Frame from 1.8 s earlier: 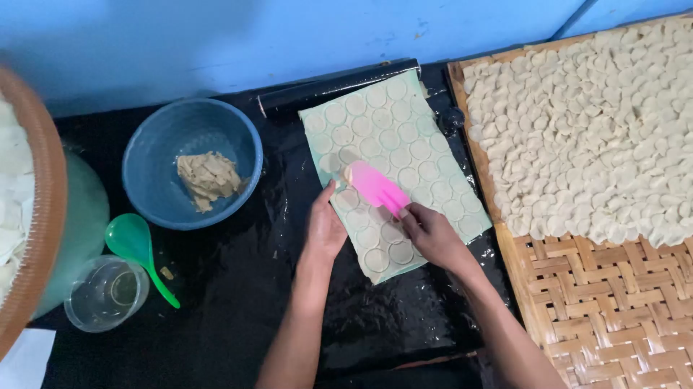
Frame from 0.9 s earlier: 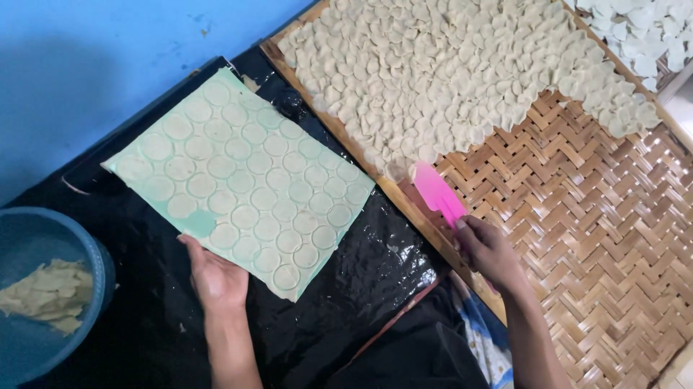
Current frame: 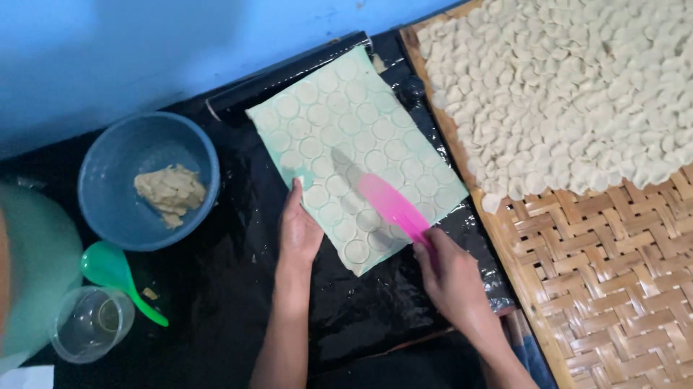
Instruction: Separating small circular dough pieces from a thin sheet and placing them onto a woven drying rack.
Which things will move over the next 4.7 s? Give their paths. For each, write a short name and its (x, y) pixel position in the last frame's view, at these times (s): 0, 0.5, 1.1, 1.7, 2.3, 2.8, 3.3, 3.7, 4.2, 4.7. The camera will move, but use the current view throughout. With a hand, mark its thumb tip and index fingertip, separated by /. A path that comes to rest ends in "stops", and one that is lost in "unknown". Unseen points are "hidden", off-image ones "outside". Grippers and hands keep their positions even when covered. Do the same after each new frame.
pink plastic spatula: (396, 210) (338, 200) (334, 203) (348, 187) (328, 192) (318, 189) (326, 178) (326, 182) (305, 218) (304, 231)
left hand: (292, 181)/(314, 164) (296, 178)/(317, 170) (302, 182)/(317, 176) (312, 182)/(276, 175) (313, 185)/(261, 181) (300, 188)/(257, 185) (299, 189)/(289, 190) (265, 180)/(290, 169) (258, 184)/(331, 164) (245, 202)/(334, 167)
right hand: (421, 246)/(427, 240) (357, 229)/(360, 225) (352, 231)/(354, 225) (381, 210)/(379, 195) (375, 210)/(352, 189) (364, 200)/(341, 182) (363, 197)/(357, 183) (353, 214)/(354, 221) (334, 242)/(342, 257) (335, 249)/(348, 267)

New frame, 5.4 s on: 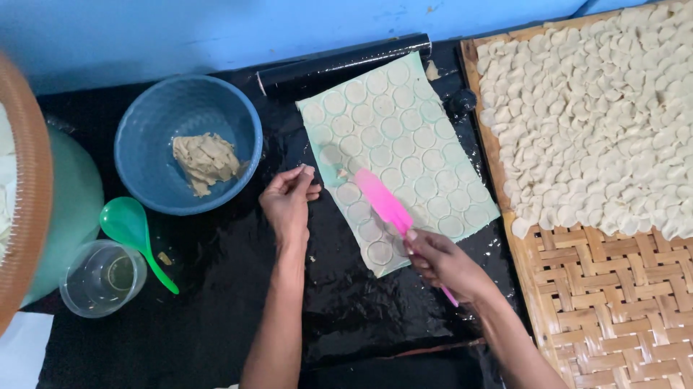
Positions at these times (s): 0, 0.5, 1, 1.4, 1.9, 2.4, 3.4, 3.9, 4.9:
pink plastic spatula: (384, 202) (438, 218) (414, 210) (383, 186) (381, 173) (373, 187) (597, 243) (684, 264) (589, 250)
green sheet with cut dough: (395, 161) (400, 160) (398, 164) (398, 161) (396, 143) (385, 162) (465, 268) (486, 268) (576, 269)
small dough round: hidden hidden hidden (333, 172) (339, 169) (333, 174) (581, 207) (669, 218) outside
left hand: (309, 169)/(306, 169) (319, 144)/(314, 169) (316, 165)/(336, 154) (321, 186)/(338, 172) (329, 184)/(346, 170) (319, 193)/(340, 180) (372, 257)/(391, 245) (383, 263)/(402, 249) (477, 245)/(486, 231)
right hand: (410, 241)/(406, 255) (451, 254)/(454, 259) (438, 248)/(438, 244) (403, 224)/(408, 210) (402, 209)/(407, 198) (402, 218)/(400, 221) (613, 285)/(608, 284) (684, 302)/(673, 302) (598, 301)/(606, 288)

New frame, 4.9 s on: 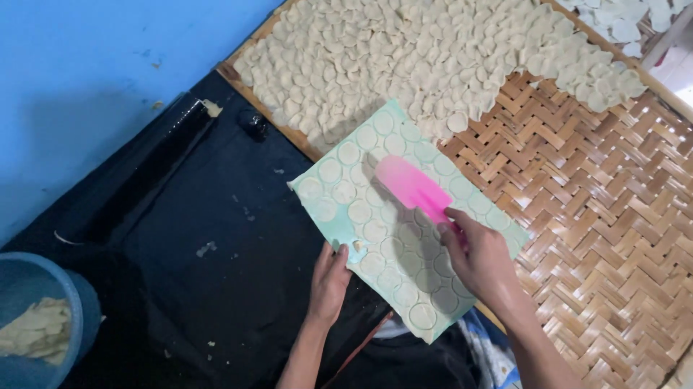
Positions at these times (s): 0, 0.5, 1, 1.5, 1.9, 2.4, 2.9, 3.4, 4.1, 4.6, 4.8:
pink plastic spatula: (416, 189) (375, 212) (367, 220) (491, 148) (504, 138) (499, 140) (404, 197) (402, 199) (401, 199) (404, 201) (413, 196)
green sheet with cut dough: (408, 218) (414, 219) (415, 222) (414, 223) (417, 224) (409, 215) (420, 214) (421, 220) stops
small dough round: (344, 191) (327, 211) (327, 215) (459, 122) (476, 115) (466, 117) (453, 120) stops
small dough round: hidden hidden hidden hidden hidden hidden (355, 189) (357, 195) (363, 196) (365, 196) (378, 186)
left hand: (340, 246)/(345, 222) (343, 245)/(355, 227) (339, 246)/(356, 232) (338, 245)/(360, 229) (341, 247)/(360, 229) (335, 238)/(356, 223) (344, 238)/(361, 218) (350, 244)/(365, 223) stops
right hand: (445, 226)/(447, 209) (407, 245)/(409, 230) (405, 248)/(401, 236) (506, 189)/(502, 181) (513, 167)/(519, 166) (515, 181)/(525, 166) (430, 233)/(432, 216) (431, 230)/(432, 217) (431, 225)/(434, 215) (436, 229)/(435, 219) (444, 228)/(437, 220)

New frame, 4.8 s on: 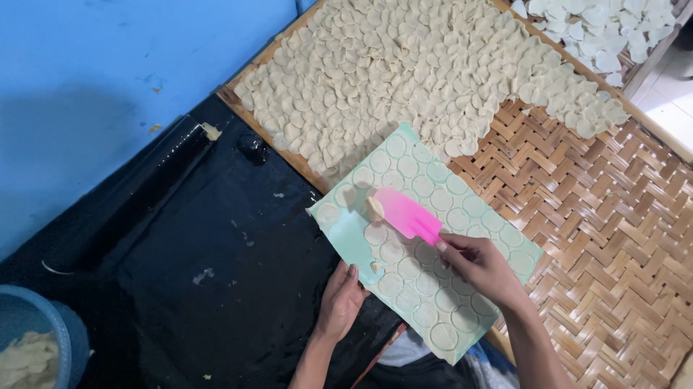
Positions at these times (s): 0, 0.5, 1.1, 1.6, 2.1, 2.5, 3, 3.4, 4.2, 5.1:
pink plastic spatula: (409, 216) (396, 231) (399, 233) (404, 216) (381, 239) (367, 235) (404, 220) (388, 226) (504, 162) (396, 236)
small dough round: (375, 206) (357, 230) (357, 231) (357, 225) (358, 222) (359, 220) (356, 222) (349, 222) (473, 137) (477, 138)
left hand: (354, 265)/(367, 243) (357, 269)/(370, 249) (345, 243)/(371, 249) (344, 243)/(369, 249) (345, 243)/(371, 248) (343, 246)/(368, 246) (343, 249)/(368, 249) (346, 248)/(369, 248) (347, 248)/(367, 247) (356, 250)/(373, 248)
right hand: (440, 249)/(432, 240) (431, 257)/(423, 249) (434, 256)/(430, 247) (436, 246)/(437, 237) (411, 273)/(410, 254) (406, 270)/(403, 252) (436, 250)/(438, 236) (423, 251)/(421, 241) (515, 196)/(509, 199) (435, 265)/(433, 249)

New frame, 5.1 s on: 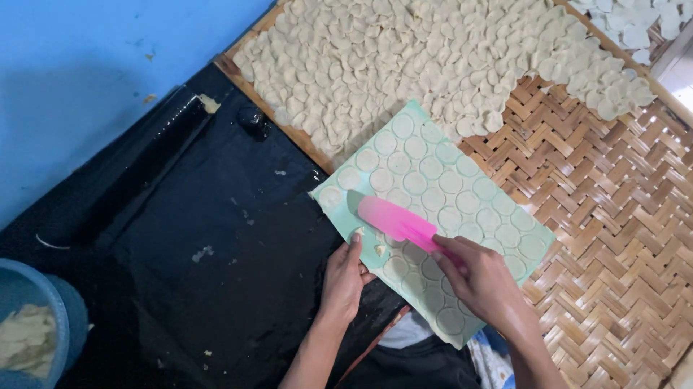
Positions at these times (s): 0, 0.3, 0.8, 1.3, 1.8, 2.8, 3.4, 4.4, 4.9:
pink plastic spatula: (398, 224) (395, 233) (399, 226) (398, 211) (391, 233) (372, 195) (383, 201) (553, 136) (491, 165)
green sheet with cut dough: (431, 221) (432, 221) (432, 219) (431, 220) (430, 221) (433, 226) (433, 228) (445, 230) (432, 219)
small dough round: hidden hidden hidden hidden (330, 196) (330, 197) (347, 197) (519, 113) (520, 114)
small dough round: hidden hidden hidden hidden hidden hidden hidden (395, 194) (395, 179)
small dough round: hidden hidden hidden hidden hidden hidden hidden (362, 196) (361, 179)
left hand: (357, 236)/(374, 234) (355, 234)/(374, 233) (336, 231)/(370, 229) (360, 243)/(373, 239) (361, 242)/(373, 239) (362, 245)/(373, 242) (363, 245)/(373, 239) (387, 263)/(397, 250) (379, 247)/(392, 233)
right hand: (438, 255)/(437, 238) (434, 263)/(430, 247) (431, 257)/(432, 242) (431, 249)/(427, 228) (424, 265)/(425, 252) (408, 221)/(406, 205) (421, 232)/(414, 221) (560, 173)/(568, 162) (519, 208)/(526, 192)

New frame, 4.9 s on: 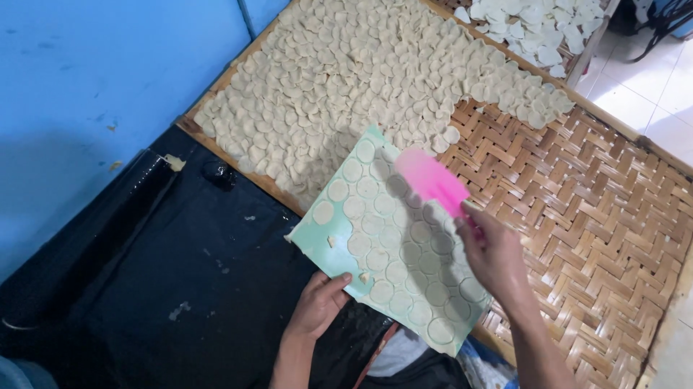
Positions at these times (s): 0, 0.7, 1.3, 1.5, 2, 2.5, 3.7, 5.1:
pink plastic spatula: (435, 183) (395, 216) (388, 211) (385, 212) (393, 215) (435, 182) (460, 151) (367, 214)
small dough round: (354, 207) (350, 206) (350, 206) (350, 206) (357, 207) (406, 164) hidden (453, 120)
right hand: (466, 218)/(470, 203) (422, 247)/(423, 232) (419, 239)/(419, 226) (417, 241)/(418, 229) (427, 247)/(419, 238) (455, 220)/(449, 216) (476, 191)/(486, 177) (402, 244)/(395, 229)

